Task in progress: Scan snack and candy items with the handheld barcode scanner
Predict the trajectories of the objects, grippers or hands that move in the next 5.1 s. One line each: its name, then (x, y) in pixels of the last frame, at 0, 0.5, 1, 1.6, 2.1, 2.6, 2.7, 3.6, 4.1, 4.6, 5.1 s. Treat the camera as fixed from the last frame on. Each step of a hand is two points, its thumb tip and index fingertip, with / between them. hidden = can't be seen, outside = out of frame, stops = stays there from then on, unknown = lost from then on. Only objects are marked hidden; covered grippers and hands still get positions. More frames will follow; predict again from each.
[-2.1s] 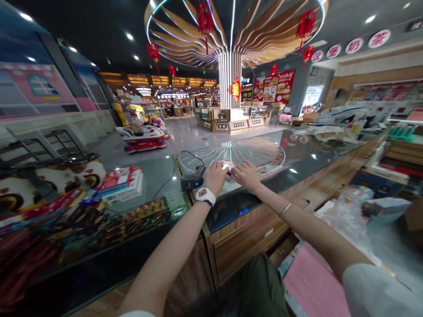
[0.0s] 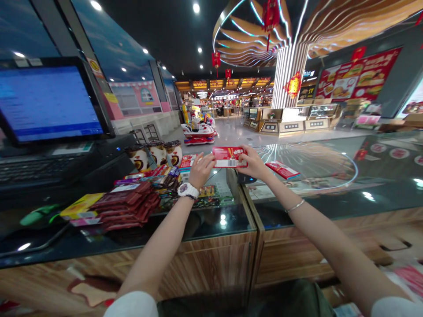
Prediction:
red and white snack box: (229, 158) (227, 158) (226, 160) (224, 160) (222, 159) (217, 157) stops
black handheld barcode scanner: (247, 178) (247, 178) (247, 178) (247, 178) (250, 176) (245, 163) (249, 156) (237, 168) (237, 167) (237, 167) (248, 172)
left hand: (210, 164)/(218, 164) (219, 169)/(223, 160) (216, 170)/(220, 164) (214, 171)/(215, 166) (213, 171)/(214, 166) (210, 168)/(210, 164) stops
right hand: (237, 167)/(238, 164) (235, 167)/(234, 166) (235, 167)/(237, 168) (260, 174)/(244, 164) (257, 176)/(243, 171) (250, 169)/(242, 158) (249, 167)/(244, 155) (243, 176)/(244, 174) (243, 176)/(244, 173) (244, 176)/(240, 167) (257, 173)/(244, 168)

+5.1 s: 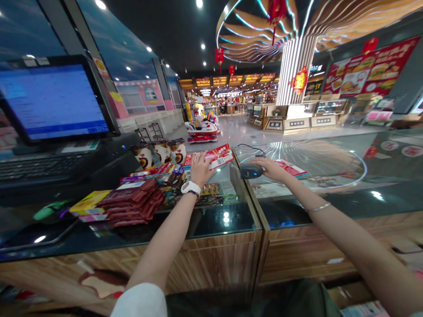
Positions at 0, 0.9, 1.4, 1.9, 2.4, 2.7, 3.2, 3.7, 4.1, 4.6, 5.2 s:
red and white snack box: (219, 157) (222, 155) (215, 150) (198, 157) (196, 161) (196, 161) (195, 160) (194, 160) (192, 155) stops
left hand: (213, 168)/(213, 164) (217, 167)/(215, 163) (215, 164)/(209, 161) (201, 162)/(192, 161) (189, 164)/(192, 165) (188, 167)/(192, 166) (189, 169)/(193, 165) (189, 167)/(191, 160) (209, 164)/(212, 155) (267, 184)/(275, 177) (289, 175)/(291, 165)
right hand: (262, 171)/(248, 166) (265, 169)/(253, 163) (229, 172)/(220, 155) (200, 173)/(200, 156) (202, 173)/(202, 160) (206, 174)/(202, 163) (205, 178)/(196, 165) (205, 176)/(197, 161) (226, 170)/(218, 153) (286, 177)/(286, 163) (293, 174)/(296, 162)

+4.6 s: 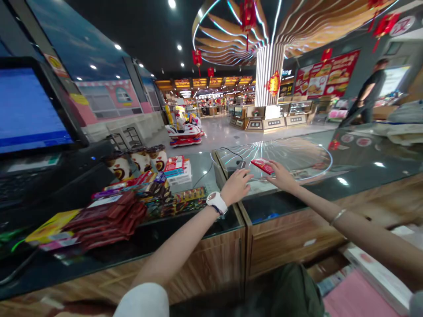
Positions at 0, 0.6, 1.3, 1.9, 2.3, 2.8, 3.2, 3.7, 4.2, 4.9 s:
red and white snack box: (264, 166) (265, 163) (267, 165) (269, 171) (270, 169) (268, 155) (238, 150) (206, 154) (209, 157) (210, 159)
left hand: (249, 184)/(255, 177) (267, 174)/(268, 164) (270, 175)/(262, 168) (268, 178)/(265, 172) (265, 175)/(262, 167) (260, 164)/(258, 152) (230, 161)/(228, 149) (203, 164)/(196, 152) (204, 167)/(194, 150) (204, 167)/(195, 151)
right hand: (265, 176)/(264, 163) (272, 172)/(273, 161) (278, 174)/(269, 170) (280, 174)/(272, 167) (277, 175)/(275, 167) (274, 163)/(274, 155) (245, 157)/(246, 148) (215, 161)/(216, 150) (220, 164)/(219, 149) (220, 166)/(215, 151)

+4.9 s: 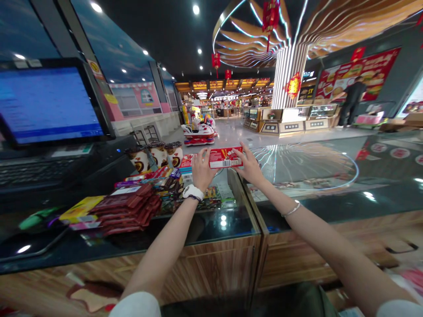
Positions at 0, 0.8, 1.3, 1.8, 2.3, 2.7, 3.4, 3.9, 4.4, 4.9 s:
red and white snack box: (226, 158) (227, 160) (227, 159) (227, 161) (226, 161) (224, 160) (219, 155) stops
black handheld barcode scanner: (254, 173) (254, 173) (254, 173) (254, 173) (254, 175) (255, 166) (251, 155) (241, 166) stops
left hand: (219, 166)/(211, 148) (218, 171)/(221, 156) (217, 172)/(221, 160) (218, 172)/(221, 163) (217, 172)/(219, 164) (215, 171)/(218, 163) (211, 168)/(213, 160) (210, 169)/(210, 167) stops
right hand: (236, 166)/(232, 149) (239, 169)/(233, 155) (240, 165)/(236, 149) (266, 173)/(253, 162) (259, 177)/(247, 171) (258, 172)/(250, 163) (250, 166)/(249, 163) (246, 175)/(245, 171) stops

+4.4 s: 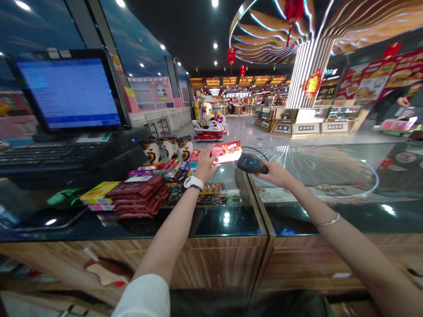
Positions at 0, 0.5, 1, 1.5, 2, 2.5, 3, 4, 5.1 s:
red and white snack box: (226, 152) (226, 152) (227, 152) (231, 155) (233, 156) (232, 152) (236, 151) (213, 152) (197, 158)
black handheld barcode scanner: (252, 164) (251, 164) (254, 164) (263, 173) stops
left hand: (218, 164)/(218, 163) (219, 165)/(219, 162) (219, 165)/(220, 162) (224, 167)/(222, 165) (225, 168)/(224, 166) (228, 166)/(224, 161) (235, 165)/(226, 157) (209, 165)/(210, 159) (186, 166)/(195, 159)
right hand: (255, 174)/(254, 170) (254, 174)/(254, 169) (258, 175)/(253, 163) (272, 176)/(258, 171) (272, 177)/(257, 173) (258, 171)/(246, 167) (245, 178)/(238, 161) (214, 166)/(214, 159) (209, 172)/(202, 164)

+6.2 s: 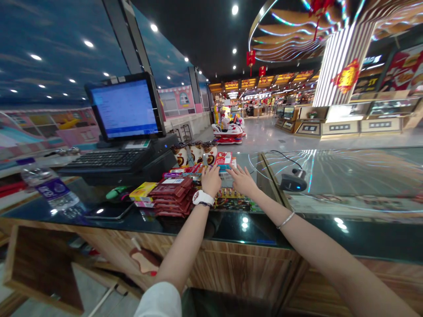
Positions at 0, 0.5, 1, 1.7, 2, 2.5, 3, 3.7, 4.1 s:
right hand: (236, 182)/(226, 170) (237, 182)/(227, 169) (240, 175)/(232, 160) (252, 174)/(255, 175) (254, 171)/(253, 174) (254, 170)/(254, 172) (258, 170)/(255, 172) (288, 165)/(280, 160) (270, 172)/(264, 164)

